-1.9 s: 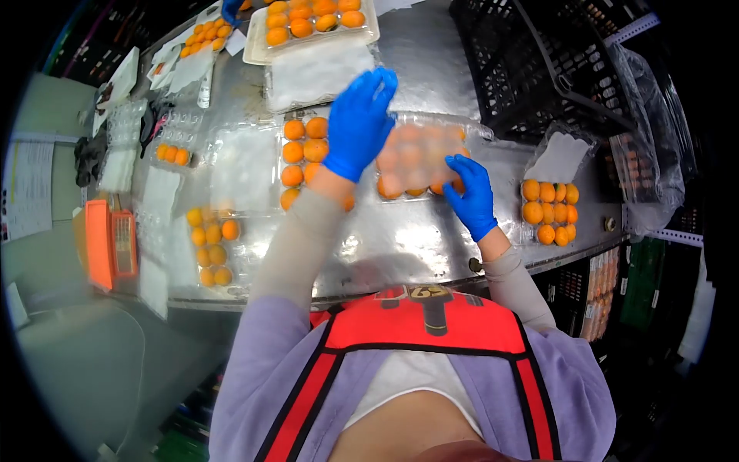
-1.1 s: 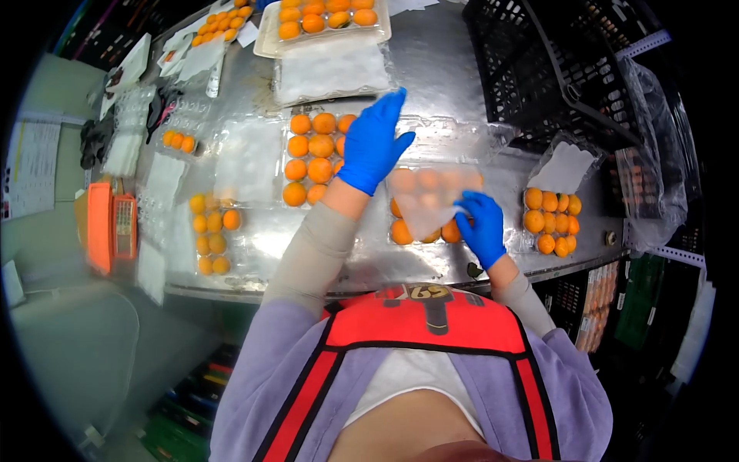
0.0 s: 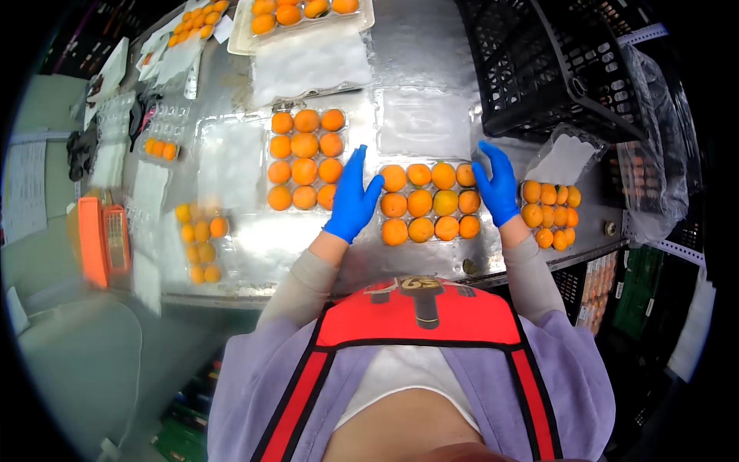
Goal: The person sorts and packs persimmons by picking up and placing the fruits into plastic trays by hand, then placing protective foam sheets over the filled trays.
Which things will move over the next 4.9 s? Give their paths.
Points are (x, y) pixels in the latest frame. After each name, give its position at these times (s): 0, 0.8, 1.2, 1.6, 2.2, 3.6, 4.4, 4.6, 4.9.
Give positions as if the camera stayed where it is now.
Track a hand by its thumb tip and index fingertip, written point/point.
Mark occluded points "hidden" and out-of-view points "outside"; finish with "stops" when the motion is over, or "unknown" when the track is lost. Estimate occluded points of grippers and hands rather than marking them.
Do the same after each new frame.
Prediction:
clear plastic clamshell tray of persimmons: (430, 194) (424, 161) stops
white foam sheet: (424, 122) (419, 95) stops
orange persimmon with green calyx: (394, 204) (394, 204) (389, 168) (390, 167) (390, 167) (419, 193) (418, 208) (405, 199) (408, 201)
left hand: (383, 178)/(366, 145) (360, 175)/(352, 156) (401, 182)/(388, 153) (393, 196)/(385, 156) (392, 178)/(385, 152) (407, 214)/(405, 173) (402, 223)/(425, 172) (413, 233)/(393, 152) (417, 230)/(389, 152)
right hand: (474, 165)/(480, 144) (487, 165)/(494, 149) (480, 186)/(486, 168) (495, 188)/(499, 173) (484, 188)/(487, 172) (435, 211)/(421, 168) (414, 235)/(444, 173) (432, 234)/(460, 150) (428, 223)/(438, 147)

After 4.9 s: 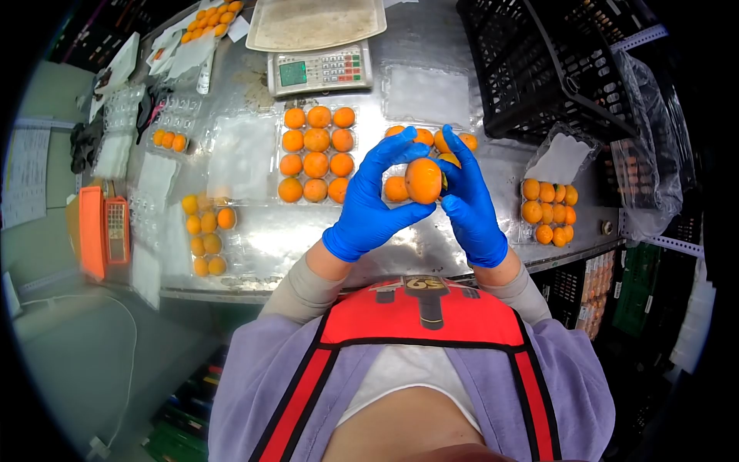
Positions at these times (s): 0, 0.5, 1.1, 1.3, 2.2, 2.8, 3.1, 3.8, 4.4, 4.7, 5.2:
orange persimmon with green calyx: (424, 180) (428, 176) (406, 167) (404, 166) (398, 160) stops
orange persimmon with green calyx: (396, 136) (396, 136) (396, 137) (396, 137) (387, 141) (395, 156) (394, 161) (399, 137) stops
left hand: (432, 209)/(408, 134) (423, 210)/(415, 142) (402, 147)/(395, 119) (404, 148)/(400, 122) (383, 154)/(370, 111) (397, 159)/(394, 132) (384, 147)/(390, 138) (411, 143)/(405, 123) (392, 205)/(389, 179) (404, 212)/(402, 188) (408, 201)/(405, 173)
right hand: (445, 198)/(449, 134) (431, 197)/(450, 136) (401, 175)/(410, 138) (399, 175)/(409, 138) (405, 159)/(410, 125) (395, 172)/(398, 129) (391, 178)/(397, 130) (484, 168)/(491, 150) (479, 185)/(485, 163) (446, 204)/(450, 173) (447, 215)/(468, 153)

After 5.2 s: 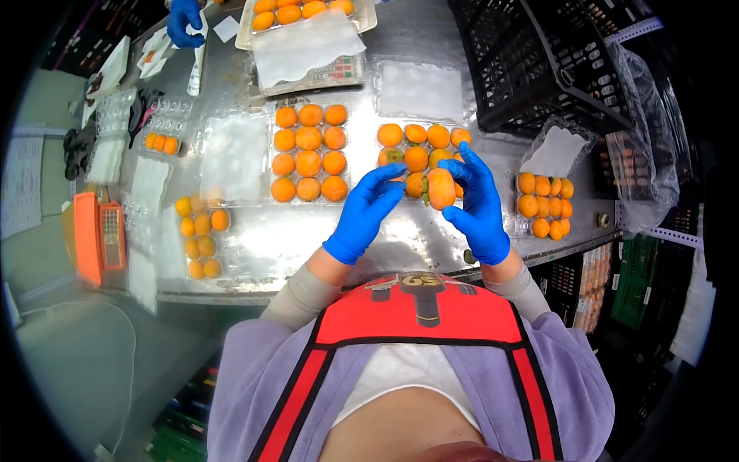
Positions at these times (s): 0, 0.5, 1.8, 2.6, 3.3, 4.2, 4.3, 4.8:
orange persimmon with green calyx: (439, 188) (418, 184) (414, 192) (409, 185) (404, 180) (400, 177) (398, 176) (392, 171)
left hand: (402, 198)/(399, 170) (423, 207)/(410, 153) (407, 188)/(404, 163) (404, 196)/(400, 146) (394, 185)/(393, 149) (402, 186)/(387, 149) (397, 183)/(384, 149) (393, 184)/(381, 143)
right hand: (442, 211)/(462, 148) (431, 222)/(452, 152) (418, 206)/(426, 166) (419, 196)/(422, 145) (419, 179)/(415, 137) (403, 169)/(401, 135) (403, 170)/(399, 137) (401, 155)/(395, 123)

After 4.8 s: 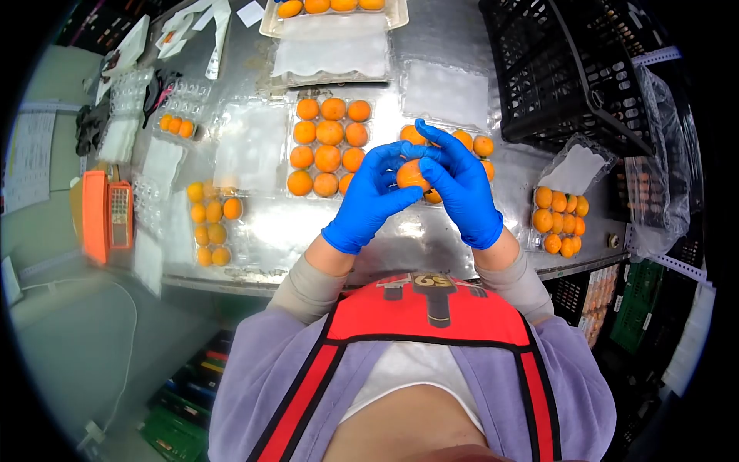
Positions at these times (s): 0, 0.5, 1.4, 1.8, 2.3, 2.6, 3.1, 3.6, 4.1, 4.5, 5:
orange persimmon with green calyx: (415, 177) (418, 174) (415, 164) (420, 164) (414, 164) (416, 164) (412, 178) (432, 226) (458, 229) (540, 240) (538, 240)
left hand: (417, 191)/(407, 147) (418, 191)/(416, 151) (422, 186)/(409, 139) (428, 187)/(414, 138) (394, 156)/(422, 151) (384, 153)/(395, 135) (402, 151)/(404, 145) (444, 237)/(438, 202) (469, 244)/(461, 205) (473, 247)/(468, 211) (461, 247)/(458, 218)
right hand: (428, 162)/(423, 128) (426, 172)/(427, 157) (414, 161)/(418, 149) (438, 137)/(425, 139) (407, 188)/(418, 134) (408, 187)/(429, 127) (403, 200)/(415, 152) (430, 241)/(435, 215) (461, 244)/(474, 223) (535, 241)/(549, 237) (532, 244)/(550, 241)

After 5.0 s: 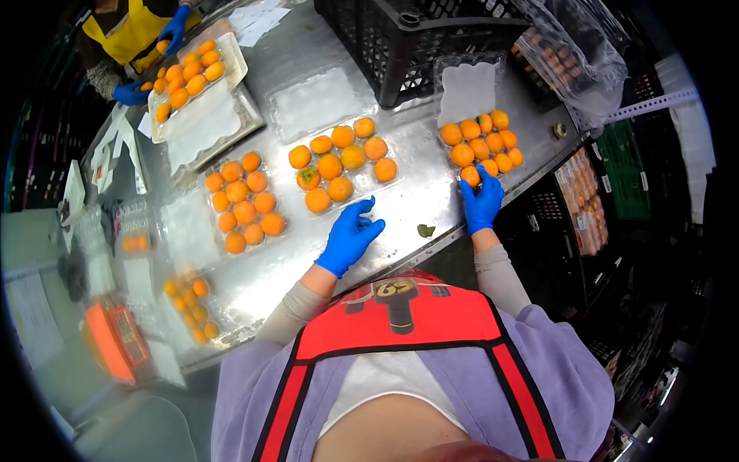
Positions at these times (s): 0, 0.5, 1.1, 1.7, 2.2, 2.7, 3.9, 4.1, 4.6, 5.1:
orange persimmon with green calyx: (470, 176) (452, 179) stops
yellowish persimmon: (352, 157) (352, 157) (352, 157) (352, 155) (239, 201) (198, 298) (206, 304) stops
clear plastic clamshell tray of persimmons: (222, 211) (222, 211) (222, 211) (222, 211) (222, 211) (222, 211) (222, 211) (222, 211) (217, 211) (202, 220)
left hand: (382, 225)/(370, 202) (370, 232)/(363, 215) (347, 232)/(339, 216) (352, 159)/(350, 145) (239, 208)/(233, 197) (200, 303)/(188, 296) (224, 280)/(207, 280) (237, 261)/(240, 260) (211, 248)/(215, 241) (188, 252)/(195, 241)
right hand: (464, 183)/(481, 169) (470, 160)/(458, 141) (331, 387)/(300, 398) (415, 385)/(379, 415) (280, 364)/(250, 391) (256, 169)/(242, 172) (404, 149)/(400, 143) (415, 153)/(410, 144) (413, 152)/(408, 140) (411, 146)/(405, 132)

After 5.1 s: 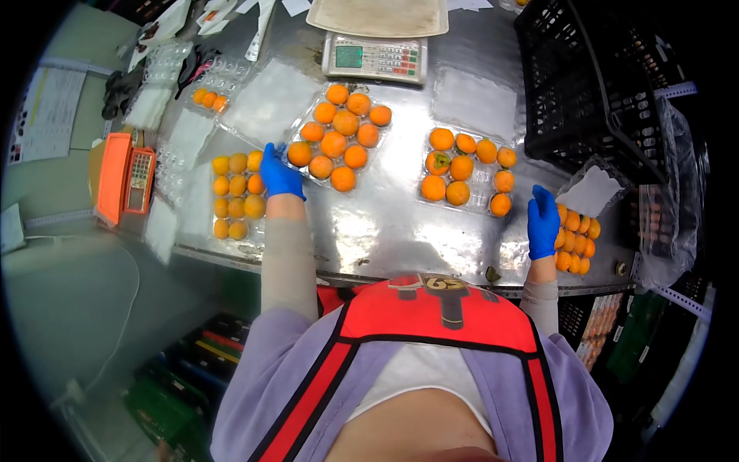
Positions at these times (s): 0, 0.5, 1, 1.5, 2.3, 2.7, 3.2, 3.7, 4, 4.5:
orange persimmon with green calyx: (438, 163) (438, 163) (438, 163) (440, 163) (443, 145) (448, 150) (455, 156) (450, 158) (442, 161) (444, 157)
clear plastic clamshell tray of persimmons: (312, 126) (315, 125) (326, 123) stops
left hand: (268, 145)/(282, 139) (286, 161)/(281, 151) (388, 188)/(366, 160) (448, 176)/(449, 159) (423, 139)/(434, 135) (430, 148)/(434, 136) (447, 169)/(438, 120) (449, 183)/(432, 122) (444, 177)/(430, 116) (427, 153)/(434, 125)
right hand: (531, 202)/(534, 188) (495, 179)/(496, 162) (529, 194)/(533, 178) (520, 195)/(524, 182) (494, 181)/(496, 161) (455, 172)/(459, 133) (450, 177)/(472, 133) (446, 186)/(478, 123) (443, 187)/(474, 129) (440, 179)/(476, 117)

